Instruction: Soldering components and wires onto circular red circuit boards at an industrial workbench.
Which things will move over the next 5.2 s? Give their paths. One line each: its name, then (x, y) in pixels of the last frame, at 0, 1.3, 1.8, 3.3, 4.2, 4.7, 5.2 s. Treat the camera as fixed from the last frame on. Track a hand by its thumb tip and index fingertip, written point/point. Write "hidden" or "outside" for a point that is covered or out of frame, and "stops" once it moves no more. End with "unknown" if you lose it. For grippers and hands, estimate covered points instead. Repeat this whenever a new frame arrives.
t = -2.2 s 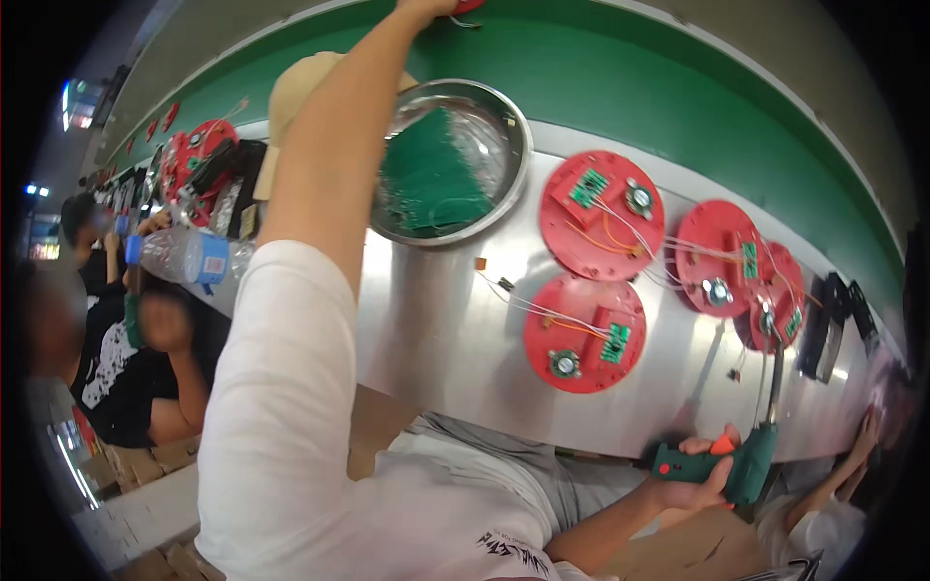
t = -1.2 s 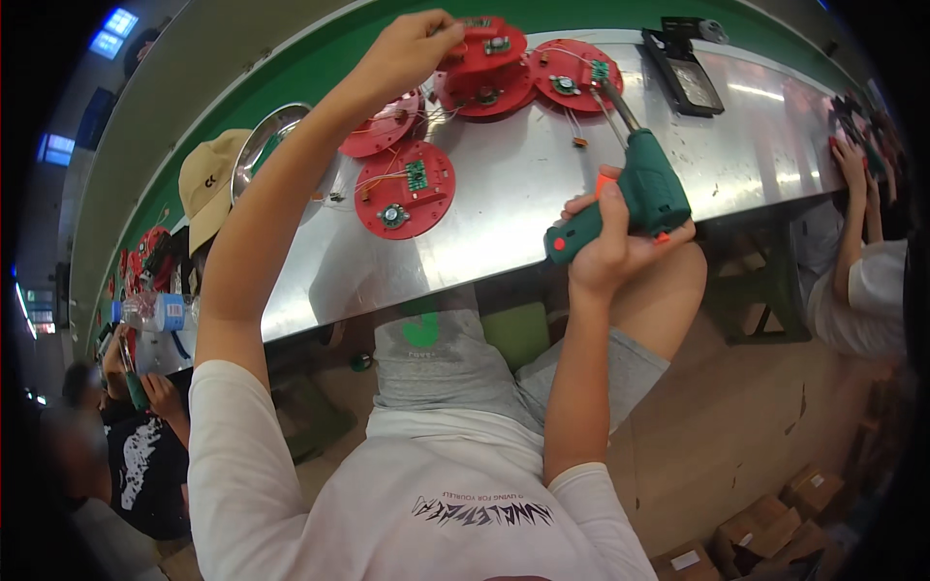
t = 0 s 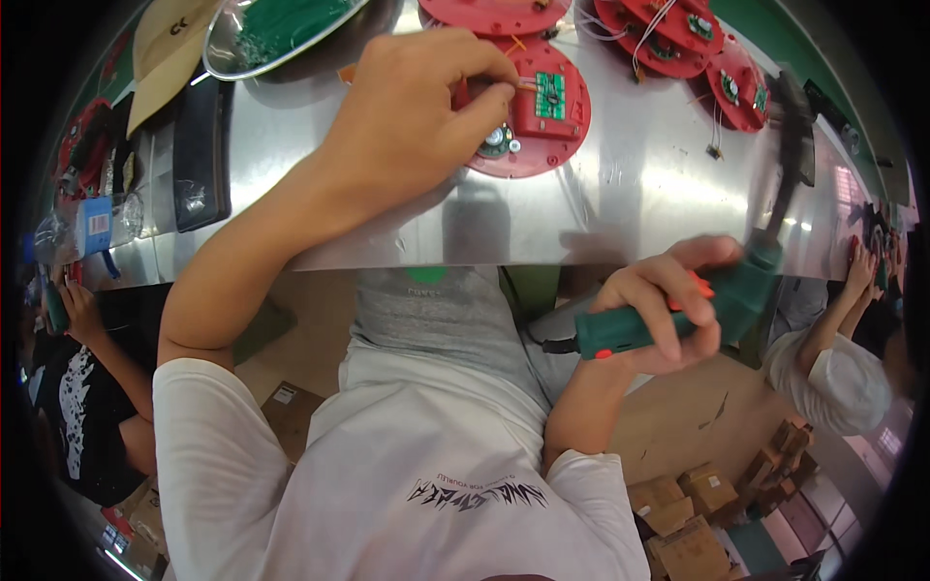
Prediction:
green soldering gun: (741, 290) hidden (733, 310) (766, 272) (745, 286) (751, 209) hidden
red circular circuit board: (523, 109) (577, 111) (514, 111) (519, 109) (531, 101) (555, 112) (573, 109)
left hand: (509, 91)/(511, 76) (574, 109)/(570, 92) (513, 86)/(503, 70) (514, 115)/(520, 95) (522, 108)/(529, 89) (547, 147)/(544, 124) (578, 143)/(571, 113)
right hand: (717, 325)/(731, 244) (759, 227)/(750, 197) (666, 304)/(691, 275) (740, 306)/(718, 228) (712, 344)/(685, 244) (782, 217)/(747, 181) (780, 199)/(753, 170)

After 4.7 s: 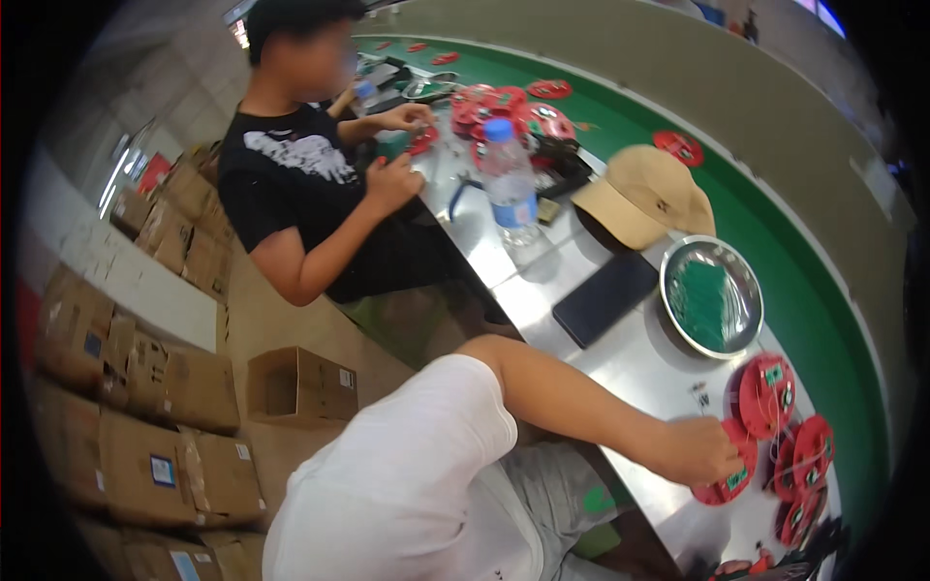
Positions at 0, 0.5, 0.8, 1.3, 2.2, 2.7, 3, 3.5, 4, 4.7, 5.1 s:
green soldering gun: (756, 571) hidden hidden hidden outside outside outside outside outside outside outside
red circular circuit board: (724, 462) (730, 466) (732, 467) (729, 463) (725, 454) (727, 458) (726, 458) (724, 468) (706, 478) (721, 447) (721, 447)
red circular circuit board: (677, 147) (677, 147) (677, 147) (677, 147) (677, 147) (677, 147) (677, 147) (677, 147) (677, 147) (677, 147) (801, 257)
left hand: (705, 475)/(716, 464) (717, 484)/(729, 468) (718, 486)/(729, 470) (714, 482)/(725, 467) (723, 456)/(730, 450) (741, 465)/(740, 459) (742, 462)/(735, 457) (732, 453)/(734, 453) (725, 453)/(723, 454) (735, 400)/(736, 391) (806, 234)/(802, 235)
right hand: (768, 580)/(767, 556) (774, 577)/(774, 555) (775, 579)/(778, 556) outside/(767, 580) (697, 580)/(733, 561) outside/(743, 573) outside outside/(731, 574) outside outside outside

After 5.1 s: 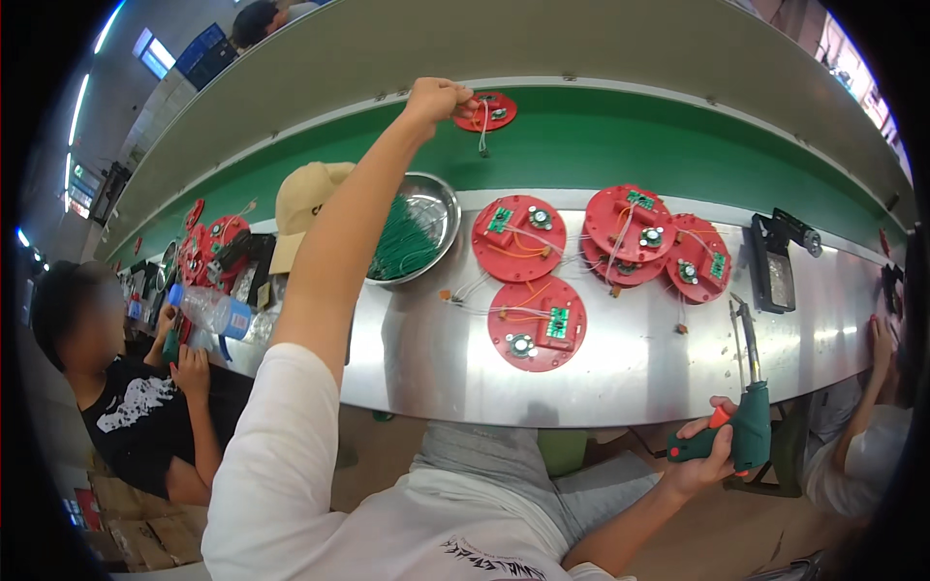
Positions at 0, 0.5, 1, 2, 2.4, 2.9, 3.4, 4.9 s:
green soldering gun: (750, 424) (760, 454) (756, 468) (669, 432) (682, 431) (684, 426) (678, 415) (678, 438)
red circular circuit board: (484, 112) (529, 106) (522, 225) (525, 252) stops
left hand: (472, 91)/(472, 95) (535, 61)/(535, 65) (534, 196)/(533, 193) (544, 328)/(541, 319) (541, 331)/(544, 321) (539, 333)/(542, 323) (545, 314)/(540, 321) (521, 331)/(546, 317)
right hand: (728, 427)/(734, 400) (743, 454)/(749, 425) (733, 473)/(732, 437) (633, 451)/(658, 403) (647, 455)/(661, 406) (648, 449)/(658, 403) (646, 441)/(661, 391) (643, 459)/(660, 412)

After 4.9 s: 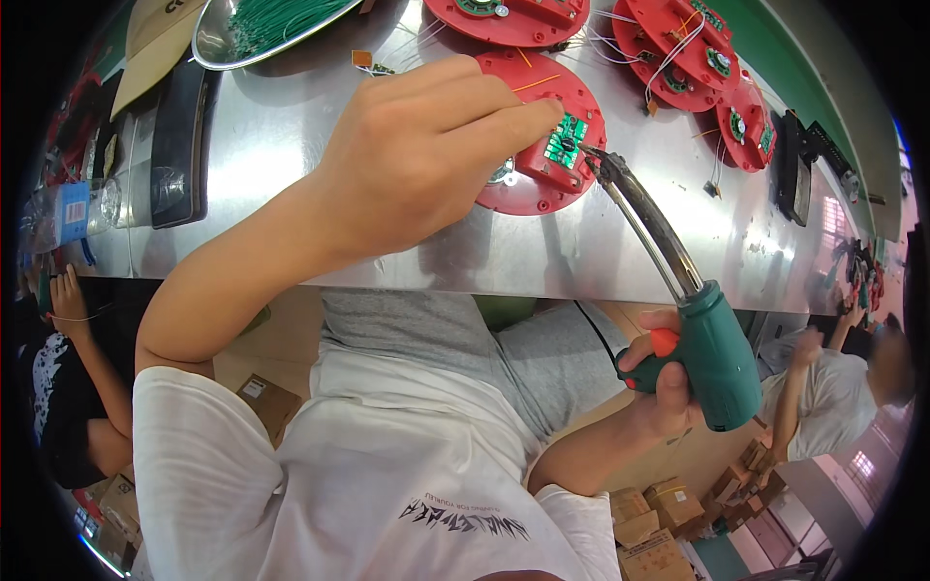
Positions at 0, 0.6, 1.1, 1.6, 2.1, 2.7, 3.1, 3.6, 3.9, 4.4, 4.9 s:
green soldering gun: (715, 349) (708, 331) (741, 345) (774, 271) (760, 287) (763, 282) (762, 277) (763, 270) stops
red circular circuit board: (526, 132) (516, 134) (514, 136) (556, 118) hidden hidden hidden hidden hidden hidden hidden
red circular circuit board: (509, 12) (509, 12) (509, 12) (509, 12) (509, 12) (516, 146) (517, 161) stops
left hand: (493, 129)/(551, 111) (500, 146)/(524, 129) (499, 151)/(524, 134) (529, 185)/(578, 132) outside (549, 203)/(579, 128) (308, 20)/(300, 9) outside outside outside outside
right hand: (671, 371)/(686, 299) (665, 354)/(683, 285) (704, 363)/(717, 291) (757, 277)/(743, 227) (745, 290)/(734, 247) (760, 279)/(740, 243) (750, 275)/(732, 236) (747, 269)/(727, 234) (750, 267)/(732, 232) stops

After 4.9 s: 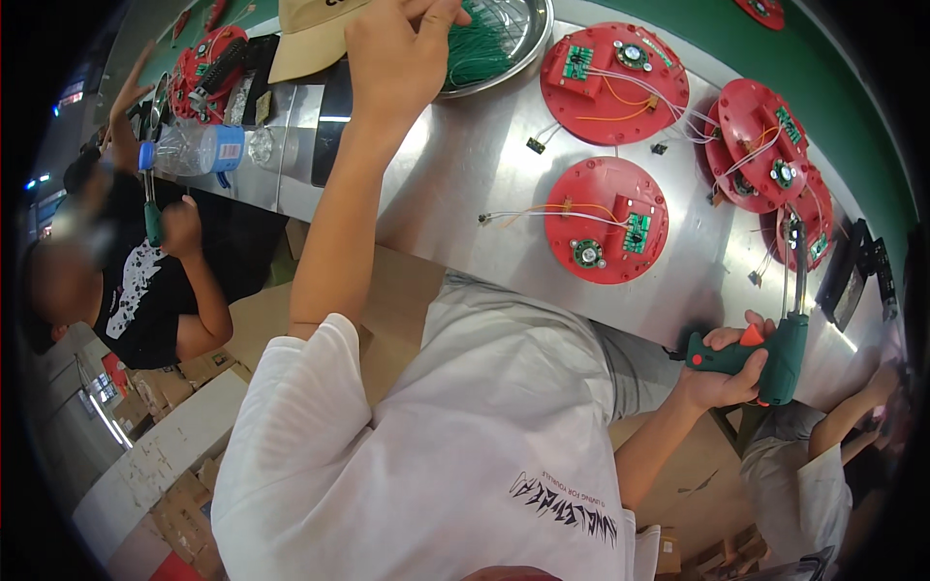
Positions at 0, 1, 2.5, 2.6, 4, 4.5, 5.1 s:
green soldering gun: (782, 357) (701, 392) (701, 394) (703, 392) hidden (793, 358) (759, 404)
red circular circuit board: (606, 219) (606, 214) (613, 238) stops
thin green wire: (453, 12) (621, 219) (623, 243) (621, 240) hidden hidden hidden
left hand: (450, 1)/outside (603, 228)/(613, 218) (615, 241)/(626, 235) (614, 239)/(625, 234) (170, 261)/(172, 268) (405, 278)/(400, 265) (467, 243)/(491, 209)
right hand: (765, 353)/(767, 316) (681, 391)/(680, 354) (667, 394)/(698, 355) (667, 394)/(698, 354) (743, 319)/(733, 284) (790, 355)/(784, 316) (739, 396)/(757, 360)

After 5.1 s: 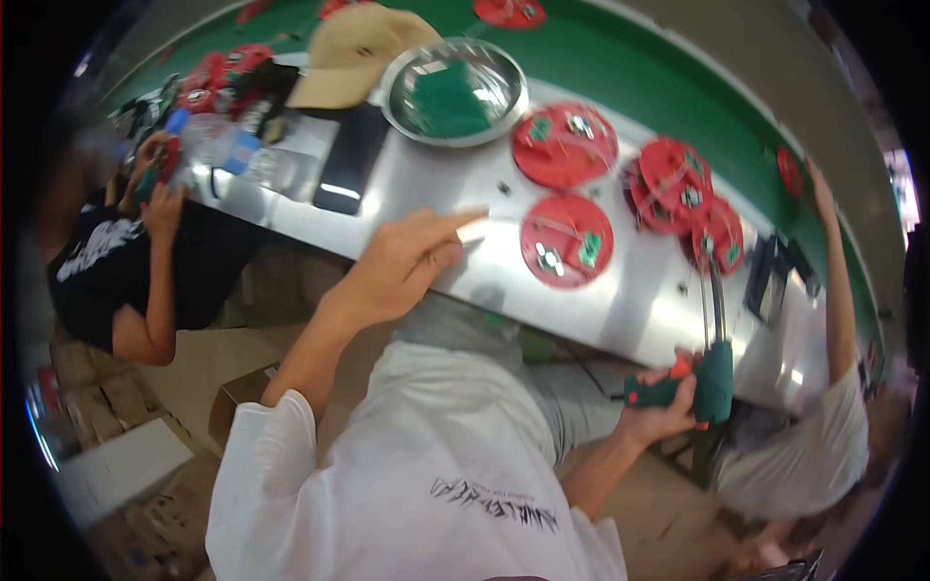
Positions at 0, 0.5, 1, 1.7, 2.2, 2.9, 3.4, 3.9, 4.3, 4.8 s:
green soldering gun: (712, 382) (654, 382) (650, 378) (666, 381) (680, 375) (655, 375) (664, 382) (679, 381) (631, 418) (701, 408)
red circular circuit board: (567, 240) (572, 234) (569, 237) (569, 237) (573, 236) (569, 239) (568, 246) (541, 223) (550, 208) (557, 274)
left hand: (455, 250)/(477, 222) (556, 250)/(568, 241) (558, 252)/(572, 243) (561, 250)/(574, 242) (561, 231)/(574, 217) (582, 239)/(586, 240) (571, 244)/(578, 240) (526, 210)/(537, 202) (544, 205)/(550, 193) (547, 243)/(548, 233)
right hand: (692, 377)/(700, 351) (630, 379)/(632, 356) (619, 379)/(620, 359) (635, 386)/(641, 350) (650, 380)/(663, 342) (625, 382)/(630, 351) (637, 386)/(642, 352) (712, 368)/(708, 353) (690, 415)/(690, 393) (759, 395)/(756, 374)

